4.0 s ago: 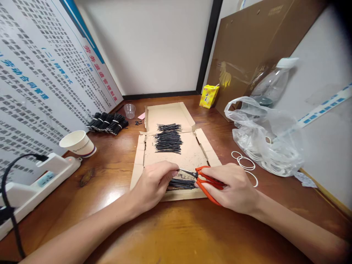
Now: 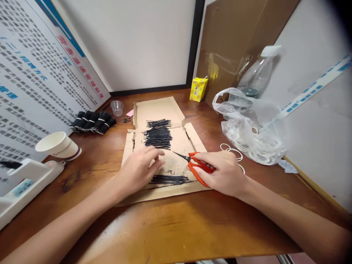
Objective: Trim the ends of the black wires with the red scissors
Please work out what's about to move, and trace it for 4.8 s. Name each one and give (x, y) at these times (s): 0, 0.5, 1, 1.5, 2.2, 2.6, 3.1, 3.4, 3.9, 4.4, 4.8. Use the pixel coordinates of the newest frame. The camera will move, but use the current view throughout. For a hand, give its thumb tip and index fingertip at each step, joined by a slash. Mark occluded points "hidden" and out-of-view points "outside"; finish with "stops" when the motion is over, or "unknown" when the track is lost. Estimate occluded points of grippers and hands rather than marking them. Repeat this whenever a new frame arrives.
red scissors: (197, 164) (199, 167) (196, 170) (194, 173) (193, 179) stops
short black wire: hidden (167, 171) (166, 163) (164, 166) (167, 171) stops
left hand: (163, 159)/(165, 156) (161, 170)/(163, 175) (161, 167)/(164, 167) (161, 168)/(164, 171) (164, 174)/(167, 176) stops
right hand: (193, 163)/(193, 164) (194, 168)/(194, 165) (192, 169)/(194, 170) (191, 173)/(192, 173) (191, 177)/(194, 181) (191, 177)/(194, 181) (191, 176)/(193, 181) (191, 177)/(194, 179) (191, 175)/(193, 178) (191, 176)/(189, 176) (190, 177)/(188, 176)

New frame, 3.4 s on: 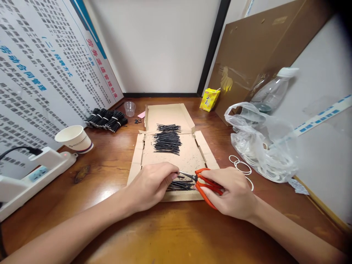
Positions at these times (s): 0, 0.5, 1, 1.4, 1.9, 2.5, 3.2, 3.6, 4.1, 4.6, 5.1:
red scissors: (204, 183) (204, 182) (203, 182) (203, 182) (204, 182) (204, 183) (202, 184) (202, 184) (202, 184) (208, 175) (210, 175)
short black wire: (179, 172) (179, 172) (178, 172) (178, 172) (179, 173) (178, 172) (177, 173) (177, 173) (177, 174) (174, 152) hidden
left hand: (174, 175)/(178, 178) (174, 175)/(179, 178) (174, 174)/(179, 177) (174, 175)/(178, 178) (174, 175)/(178, 178) (174, 174)/(178, 176) (175, 175)/(178, 177) (175, 175)/(178, 178) (174, 175)/(178, 178) (172, 151)/(171, 153) (176, 173)/(175, 177)
right hand: (202, 182)/(204, 185) (202, 181)/(203, 184) (201, 181)/(199, 181) (200, 182)/(198, 181) (201, 183)/(199, 182) (203, 182)/(204, 185) (200, 184)/(200, 185) (201, 183)/(201, 186) (201, 183)/(201, 184) (206, 173)/(203, 173) (206, 173)/(207, 175)

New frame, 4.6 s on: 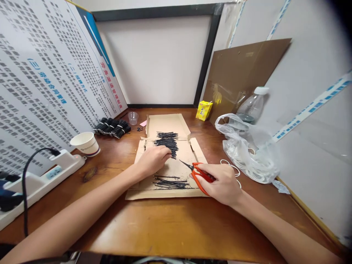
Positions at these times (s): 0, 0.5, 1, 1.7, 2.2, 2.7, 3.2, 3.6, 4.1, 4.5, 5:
short black wire: hidden (177, 177) (176, 167) stops
left hand: (170, 155)/(169, 157) (173, 174)/(172, 177) (171, 167)/(172, 171) (173, 167)/(178, 168) stops
right hand: (197, 172)/(195, 172) (198, 172)/(198, 174) (197, 176)/(195, 174) (196, 177)/(196, 179) stops

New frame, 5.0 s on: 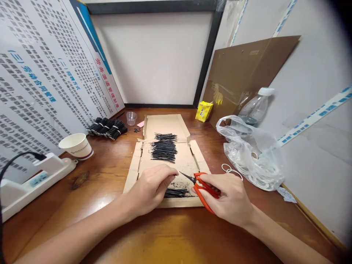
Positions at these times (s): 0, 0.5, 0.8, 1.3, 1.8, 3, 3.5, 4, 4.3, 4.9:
red scissors: (202, 187) (200, 188) (203, 182) (204, 180) (202, 180) (202, 187) (201, 188) (200, 190) stops
short black wire: (177, 175) (176, 174) (173, 172) (167, 161) hidden hidden hidden hidden hidden hidden
short black wire: hidden hidden hidden hidden (174, 190) (176, 176) (177, 177) stops
left hand: (172, 177)/(179, 178) (172, 178)/(179, 179) (170, 173)/(174, 174) (164, 160)/(165, 160) (168, 187)/(170, 193) (172, 179)/(177, 181) (171, 179)/(177, 182) (174, 180)/(175, 188) stops
right hand: (199, 185)/(200, 188) (198, 186)/(198, 189) (203, 180)/(199, 179) (204, 177)/(200, 176) (202, 178)/(199, 177) (199, 186)/(198, 187) (198, 188)/(197, 187) (197, 188)/(197, 191) (198, 188)/(202, 194) (198, 190)/(201, 195)

